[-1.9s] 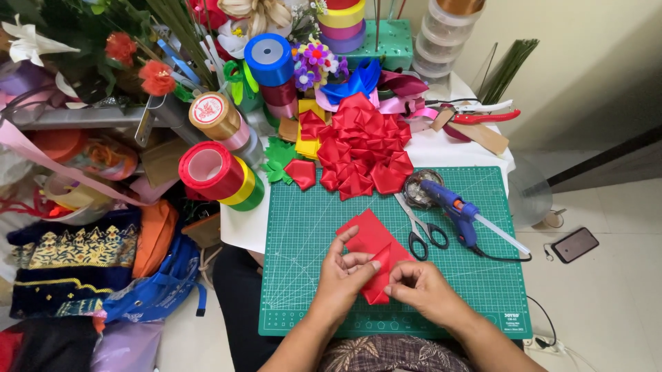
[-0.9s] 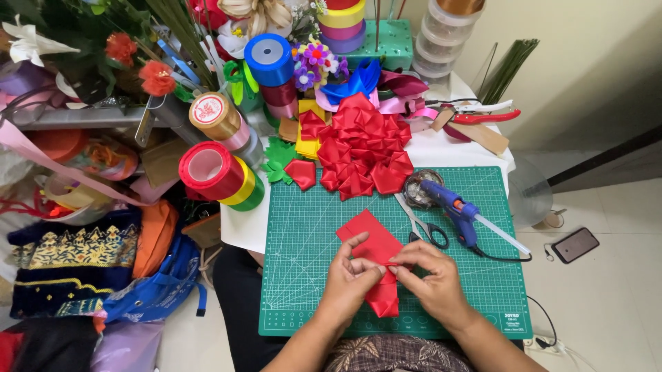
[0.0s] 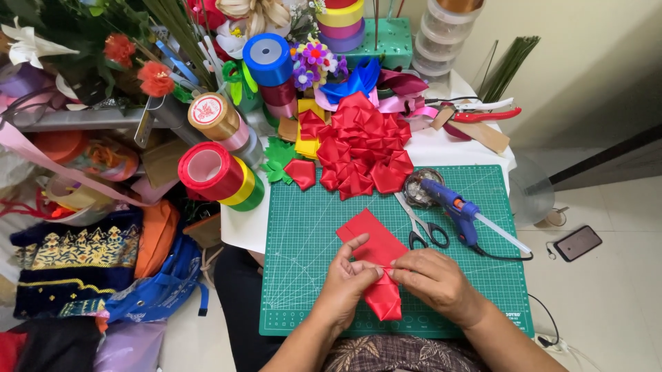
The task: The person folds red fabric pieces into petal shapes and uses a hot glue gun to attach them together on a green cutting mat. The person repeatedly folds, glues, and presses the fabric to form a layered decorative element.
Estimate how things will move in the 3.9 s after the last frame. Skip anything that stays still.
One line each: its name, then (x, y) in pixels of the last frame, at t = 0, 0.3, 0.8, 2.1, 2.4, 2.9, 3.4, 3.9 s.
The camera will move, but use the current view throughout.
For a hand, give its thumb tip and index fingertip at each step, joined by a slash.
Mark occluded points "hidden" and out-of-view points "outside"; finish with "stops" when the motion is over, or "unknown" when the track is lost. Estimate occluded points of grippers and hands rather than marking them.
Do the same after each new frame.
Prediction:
right hand: (396, 281)/(392, 273) (396, 280)/(390, 271) (409, 265)/(397, 261) (390, 272)/(388, 272) stops

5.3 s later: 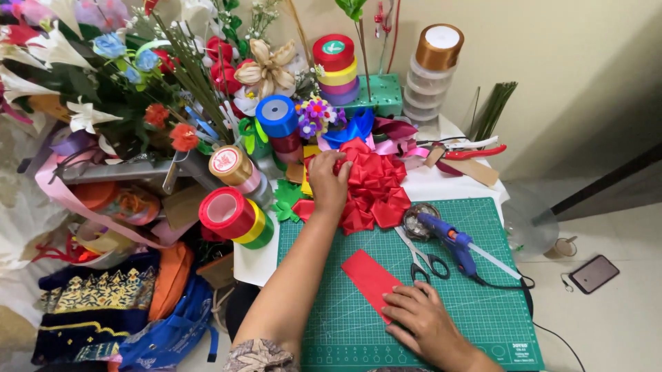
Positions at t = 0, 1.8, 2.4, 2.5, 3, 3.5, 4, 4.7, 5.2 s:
red satin ribbon strip: (376, 284) (376, 284) (385, 285) (384, 285) (395, 277) (374, 305) (373, 316) (369, 311) (363, 313)
blue hot glue gun: (449, 237) (449, 237) (449, 237) (449, 237) (449, 237) (449, 237) (446, 237) (447, 272) (436, 309)
right hand: (384, 327)/(381, 310) (339, 179)/(339, 160) (394, 309)/(403, 276) (395, 307)/(401, 277) (401, 294)/(402, 274) (443, 291)/(452, 281) (438, 246)/(448, 239) (443, 288)/(441, 281) (426, 323)/(427, 304)

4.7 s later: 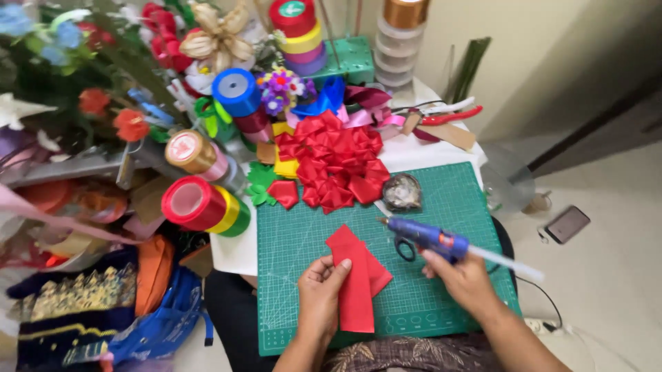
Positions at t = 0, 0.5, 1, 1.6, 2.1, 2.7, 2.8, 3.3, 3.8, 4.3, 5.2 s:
red satin ribbon strip: (355, 287) (348, 291) (351, 298) (348, 301) (348, 302) (352, 306) (352, 305) (353, 305) (353, 305) (325, 274) (305, 257)
blue hot glue gun: (430, 239) (420, 278) (418, 273) (418, 290) (422, 290) (422, 289) (423, 289) (422, 287) (422, 286) (417, 302) (405, 305)
left hand: (347, 261)/(346, 256) (340, 264)/(338, 260) (339, 269)/(340, 269) (338, 272)/(323, 258) (339, 276)/(331, 264) (343, 280)/(340, 271) (344, 280)/(341, 272) (344, 280)/(341, 272) (345, 280)/(341, 272) (309, 251)/(306, 250) (287, 237)/(281, 231)
right hand: (427, 254)/(425, 247) (411, 292)/(412, 273) (413, 291)/(415, 264) (411, 302)/(409, 282) (414, 301)/(414, 292) (415, 298)/(417, 293) (416, 298)/(418, 294) (416, 298)/(417, 292) (415, 297)/(417, 292) (409, 312)/(405, 298) (401, 315)/(407, 312)

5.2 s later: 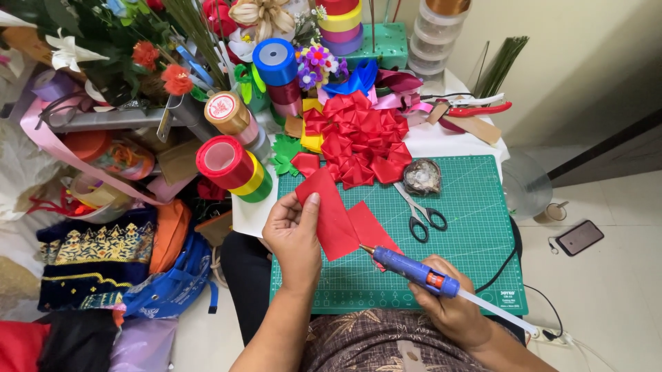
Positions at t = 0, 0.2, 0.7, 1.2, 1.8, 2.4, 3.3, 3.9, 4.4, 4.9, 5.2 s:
red satin ribbon strip: (330, 215) (330, 216) (324, 213) (340, 231) (348, 234) (371, 244) (380, 239) (382, 239) (380, 231) (383, 229) (386, 227)
blue hot glue gun: (418, 273) (418, 272) (413, 262) (453, 187) stops
left hand: (313, 197)/(307, 192) (314, 197)/(308, 192) (307, 197)/(299, 194) (329, 208)/(324, 205) (338, 210)/(334, 209) (365, 223)/(362, 219) (366, 247)/(364, 225) (374, 255)/(364, 224) (373, 250)/(360, 215) (376, 247)/(363, 215) (378, 248)/(362, 218)
right hand: (412, 285)/(417, 284) (412, 284)/(417, 285) (412, 273)/(419, 277) (444, 197)/(453, 198) (461, 229)/(469, 226) (384, 262)/(380, 260) (390, 255)/(389, 257) (389, 255)/(390, 256) (386, 252)/(395, 218) stops

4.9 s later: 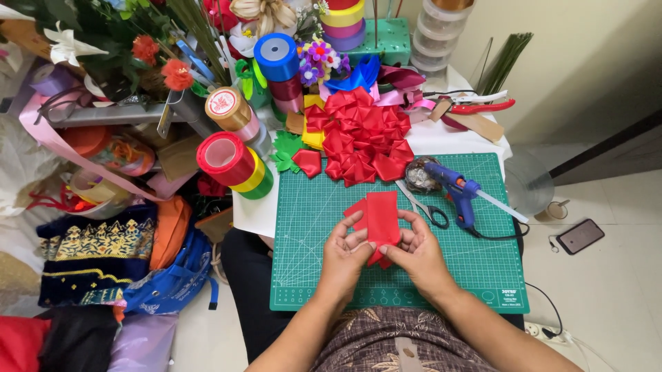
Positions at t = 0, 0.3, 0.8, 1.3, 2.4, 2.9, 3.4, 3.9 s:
red satin ribbon strip: (383, 226) (386, 225) (383, 227) (376, 233) (381, 235) (367, 242) (361, 237) (360, 239)
left hand: (376, 244)/(363, 212) (378, 245)/(362, 215) (379, 250)/(366, 219) (372, 233)/(371, 223) (386, 238)/(378, 217) (370, 239)/(366, 228) (371, 241)/(368, 223) (373, 244)/(372, 222)
right hand: (379, 250)/(393, 212) (382, 248)/(396, 212) (378, 254)/(392, 216) (372, 261)/(388, 220) (408, 225)/(417, 210) (397, 251)/(392, 237) (392, 244)/(393, 242) (386, 244)/(389, 243)

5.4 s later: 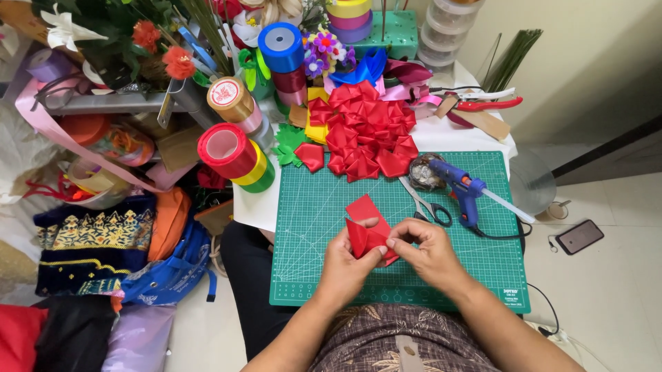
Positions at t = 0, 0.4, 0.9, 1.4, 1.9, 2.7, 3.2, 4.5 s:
red satin ribbon strip: (366, 241) (366, 240) (368, 241) (370, 236) (335, 216) (330, 215) (337, 219) (341, 221)
blue hot glue gun: (460, 183) (460, 183) (460, 183) (460, 183) (460, 183) (453, 231) (417, 246) (412, 245)
left hand: (385, 247)/(377, 221) (385, 248)/(378, 223) (386, 250)/(378, 224) (391, 248)/(380, 230) (354, 227)/(344, 216) (347, 222)/(337, 211) (353, 230)/(343, 216) (358, 231)/(350, 219)
right hand: (388, 239)/(388, 244) (386, 242)/(387, 246) (385, 244)/(386, 247) (390, 239)/(390, 240) (466, 219)/(488, 217) (448, 248)/(444, 242) (412, 262)/(411, 252) (408, 257)/(411, 257)

